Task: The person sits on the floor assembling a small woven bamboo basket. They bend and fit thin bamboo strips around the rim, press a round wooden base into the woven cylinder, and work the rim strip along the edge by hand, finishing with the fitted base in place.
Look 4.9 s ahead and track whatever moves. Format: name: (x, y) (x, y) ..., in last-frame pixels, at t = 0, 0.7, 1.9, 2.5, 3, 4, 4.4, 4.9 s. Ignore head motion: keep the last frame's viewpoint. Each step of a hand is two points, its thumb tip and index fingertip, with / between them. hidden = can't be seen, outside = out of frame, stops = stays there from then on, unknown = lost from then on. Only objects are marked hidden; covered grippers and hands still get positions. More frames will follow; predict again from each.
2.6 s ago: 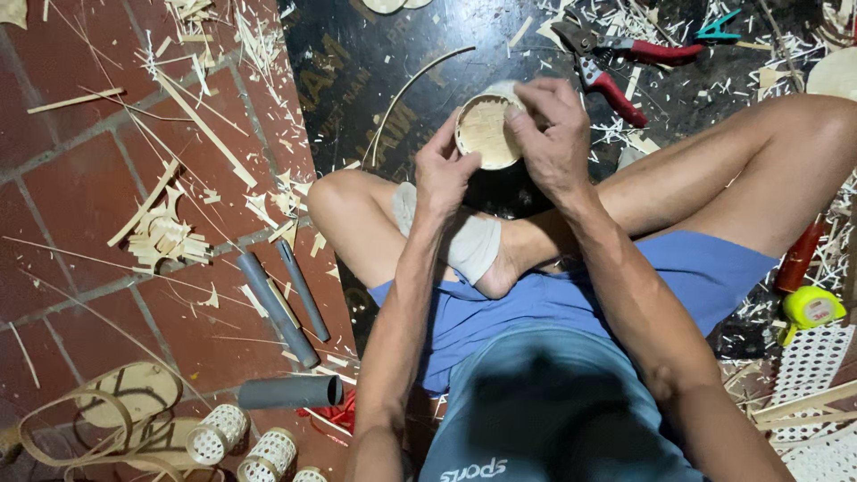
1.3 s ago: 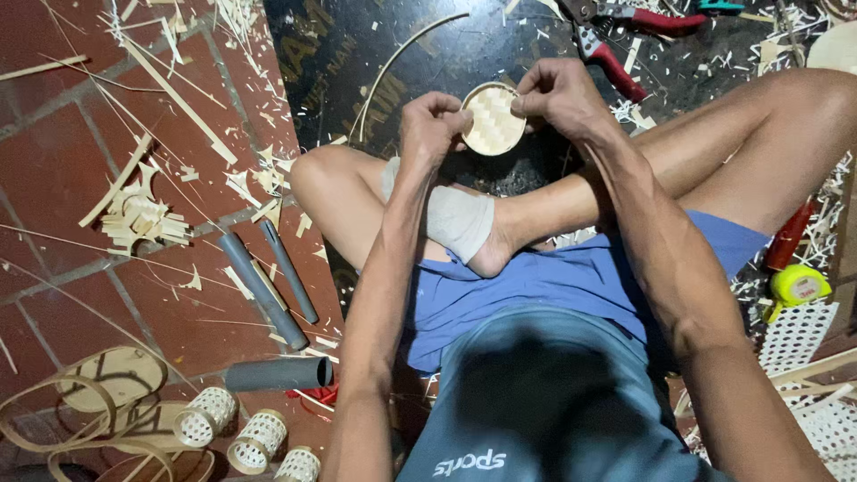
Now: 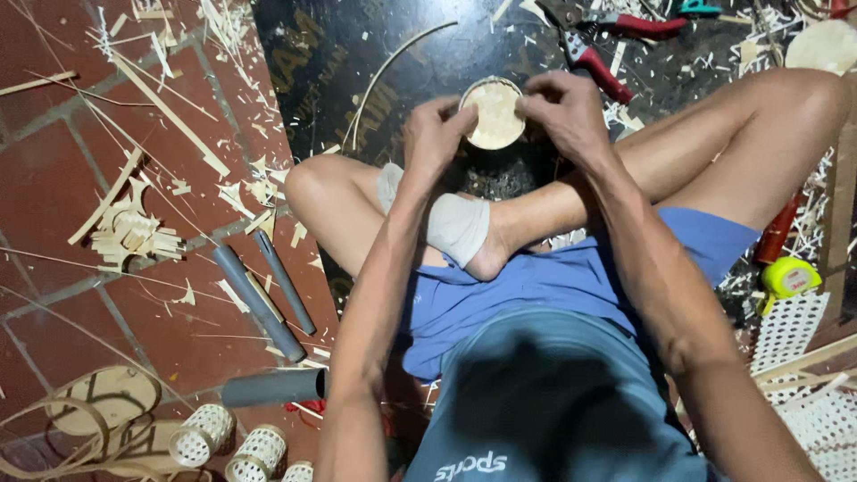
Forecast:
small woven bamboo basket: (493, 114) (495, 67) (497, 72) (500, 115) (504, 118) (503, 101) stops
thin curved bamboo strip: (388, 62) (388, 62) (388, 62) (388, 62) (388, 62) (391, 45) (498, 66) (486, 72)
left hand: (474, 108)/(460, 83) (458, 114)/(456, 89) (462, 110)/(457, 96) (475, 99)/(471, 89) (477, 101)/(469, 89) (376, 57)/(364, 52) (460, 81)/(454, 70) (481, 81)/(485, 80)
right hand: (517, 96)/(521, 87) (529, 103)/(523, 87) (523, 98)/(537, 80) (497, 76)/(503, 67) (508, 72)/(512, 70) (567, 70)/(561, 72) (553, 48)/(544, 47) (583, 72)/(615, 1)

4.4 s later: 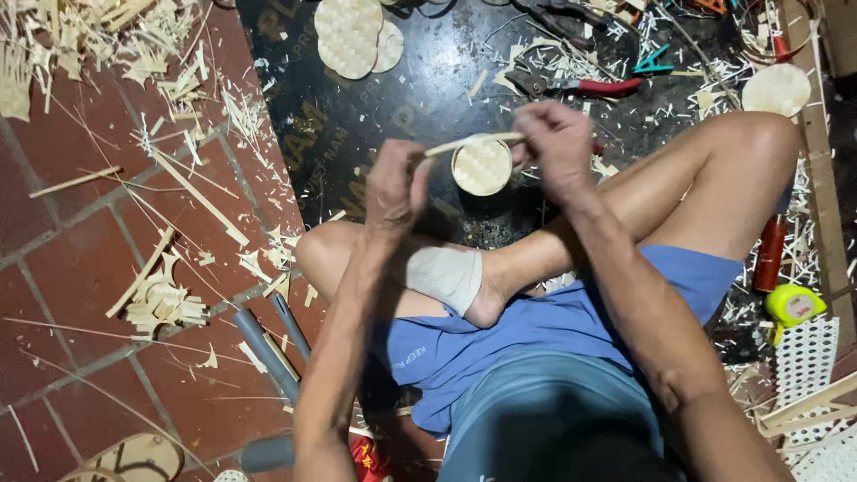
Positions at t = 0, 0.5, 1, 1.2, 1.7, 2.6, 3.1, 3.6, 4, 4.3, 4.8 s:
thin curved bamboo strip: (469, 141) (455, 150) (441, 162) (390, 172) (379, 184) (424, 211) (498, 183) (636, 143) (626, 162) (541, 175) (504, 160)
red-handled pruning shears: (576, 94) (553, 104) (554, 150) (518, 199) (515, 208) (568, 116) stops
left hand: (436, 156)/(429, 149) (452, 156)/(457, 154) (443, 168)/(446, 163) (440, 171)/(438, 168) (430, 183)/(424, 180) (294, 250)/(319, 247) (398, 191)/(413, 177) (466, 158)/(461, 154) (463, 169)/(460, 154) (416, 184)/(428, 169) (474, 207)/(476, 197)
right hand: (517, 120)/(510, 119) (554, 132)/(573, 73) (543, 180)/(541, 134) (526, 217)/(513, 164) (524, 215)/(511, 188) (513, 143)/(497, 148) (579, 135)/(576, 128) (756, 133)/(741, 117) (696, 129)/(682, 124) (632, 119)/(615, 117) (552, 172)/(543, 166)

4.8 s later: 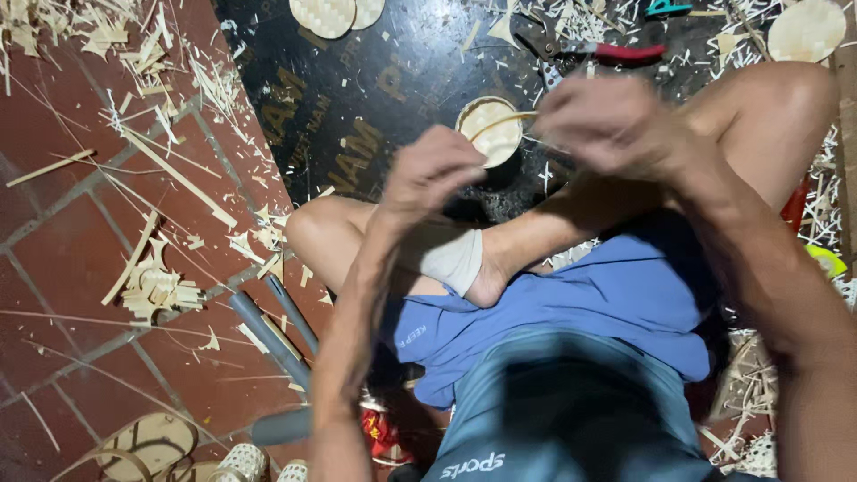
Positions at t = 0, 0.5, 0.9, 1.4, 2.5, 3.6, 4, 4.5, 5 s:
small woven bamboo basket: (489, 134) (490, 126) (492, 126) (495, 127) (489, 123) (473, 113) (478, 113) stops
thin curved bamboo strip: (503, 119) (490, 96) (492, 97) (495, 97) (489, 93) (473, 92) (479, 90) stops
left hand: (472, 175)/(473, 163) (487, 177)/(492, 167) (493, 180)/(493, 172) (494, 182)/(494, 171) (479, 152)/(482, 154) (463, 158)/(461, 156) (466, 159)/(470, 154) (470, 154)/(469, 149) (474, 156)/(473, 149)
right hand: (560, 130)/(549, 123) (526, 171)/(519, 160) (529, 171)/(521, 160) (535, 174)/(525, 160) (524, 166)/(513, 155) (479, 145)/(477, 137) (485, 146)/(484, 139) (514, 150)/(496, 141) (519, 151)/(498, 144)

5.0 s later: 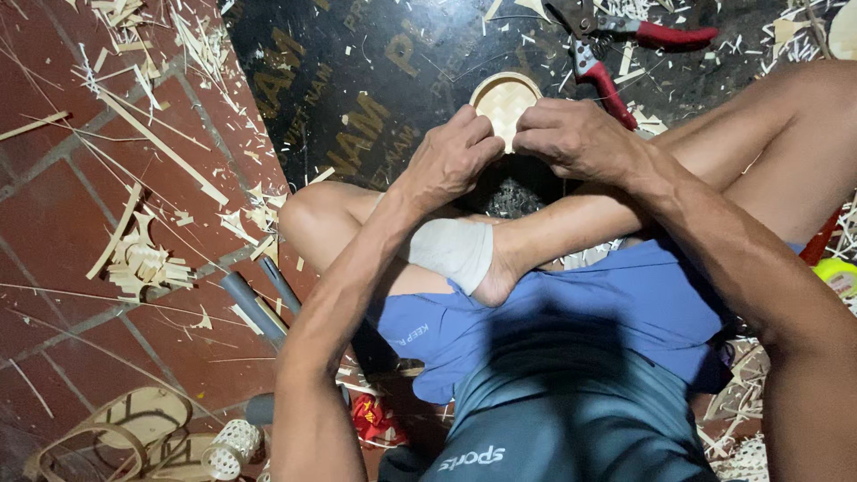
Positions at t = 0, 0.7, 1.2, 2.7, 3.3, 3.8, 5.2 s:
left hand: (491, 157)/(492, 150) (491, 150)/(497, 142) (488, 156)/(500, 142) (494, 147)/(507, 119) (494, 146)/(507, 121) (493, 142)/(507, 132) (489, 158)/(490, 145)
right hand: (542, 153)/(520, 144) (529, 148)/(526, 138) (522, 149)/(531, 145) (509, 132)/(529, 133) (514, 132)/(528, 132) (528, 139)/(526, 134) (551, 129)/(554, 112)

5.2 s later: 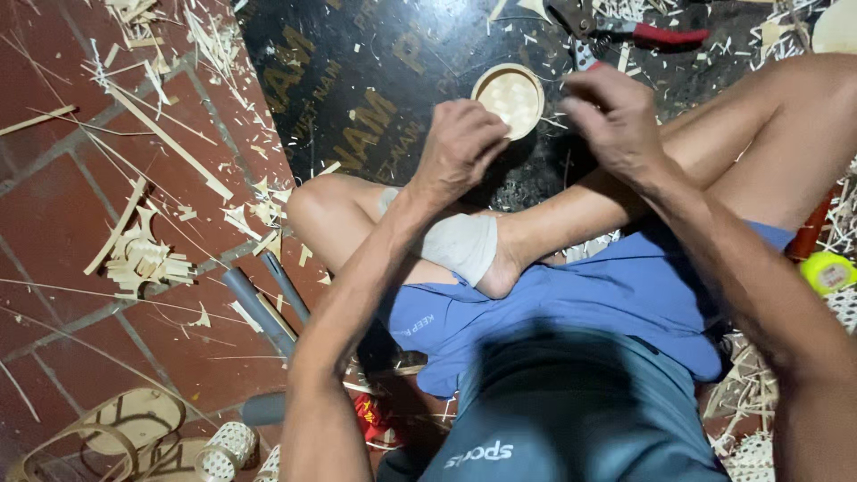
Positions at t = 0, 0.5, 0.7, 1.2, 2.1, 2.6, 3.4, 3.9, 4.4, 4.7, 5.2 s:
small woven bamboo basket: (509, 103) (507, 105) (507, 109) (512, 118) (507, 117) (504, 122) (509, 102) (509, 102) (509, 102) (509, 102) (502, 133)
long gray plastic pipe: (260, 312) (260, 312) (260, 312) (260, 312) (260, 312) (260, 312) (260, 312) (260, 312) (272, 221) (628, 56) (529, 85)
left hand: (496, 138)/(498, 124) (477, 104)/(477, 77) (473, 117)/(475, 91) (457, 124)/(458, 113) (477, 107)/(476, 103) (483, 140)/(474, 106) (280, 231)/(261, 226) (288, 270)/(275, 273) (315, 238)/(281, 221) (476, 132)/(458, 89) (470, 102)/(475, 93)
right hand: (557, 110)/(559, 94) (527, 119)/(534, 91) (544, 102)/(538, 87) (558, 101)/(556, 94) (523, 86)/(527, 80) (524, 123)/(523, 97) (753, 22)/(746, 3) (732, 46)/(729, 29) (598, 50)/(580, 29) outside (523, 90)/(499, 98)

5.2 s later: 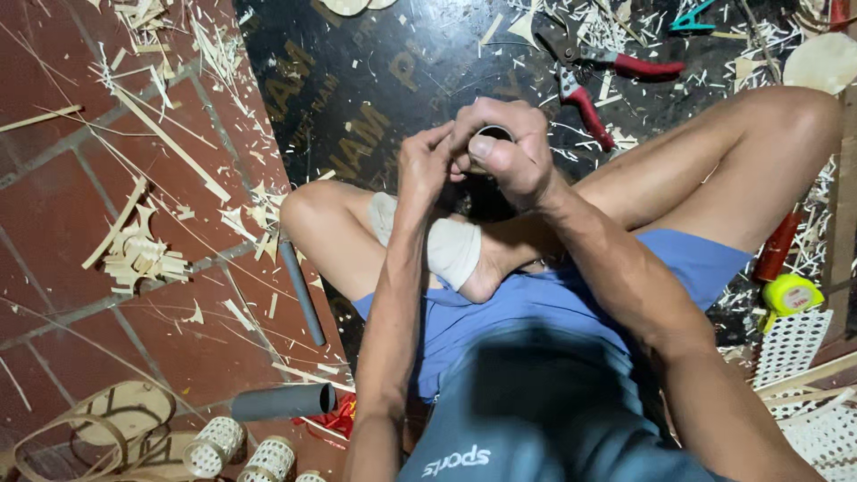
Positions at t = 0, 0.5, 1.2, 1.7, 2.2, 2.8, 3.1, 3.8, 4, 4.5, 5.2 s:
small woven bamboo basket: (482, 163) (484, 156) (490, 146) (494, 145) (496, 155) (494, 148) (510, 196) (514, 187) (523, 183) (525, 175) (536, 193)
long gray plastic pipe: (491, 142) (495, 123) (521, 132) (500, 175) (524, 145) (516, 149) (656, 201) (557, 195) (558, 203) (563, 192) (722, 245)
left hand: (454, 133)/(459, 124) (460, 134)/(462, 130) (464, 130)/(465, 117) (468, 136)/(472, 128) (469, 133)/(475, 125) (466, 133)/(470, 122) (497, 173)/(503, 158) (492, 173)/(497, 161) (496, 172)/(502, 160) (495, 172)/(503, 161) (508, 189)/(504, 177)
right hand: (486, 146)/(469, 148) (486, 128)/(470, 128) (515, 128)/(497, 128) (498, 182)/(481, 178) (512, 145)/(492, 145) (550, 138)/(519, 139) (795, 246)/(708, 222) (571, 202)/(547, 201) (561, 210)/(538, 207) (568, 207)/(542, 206) outside/(716, 269)

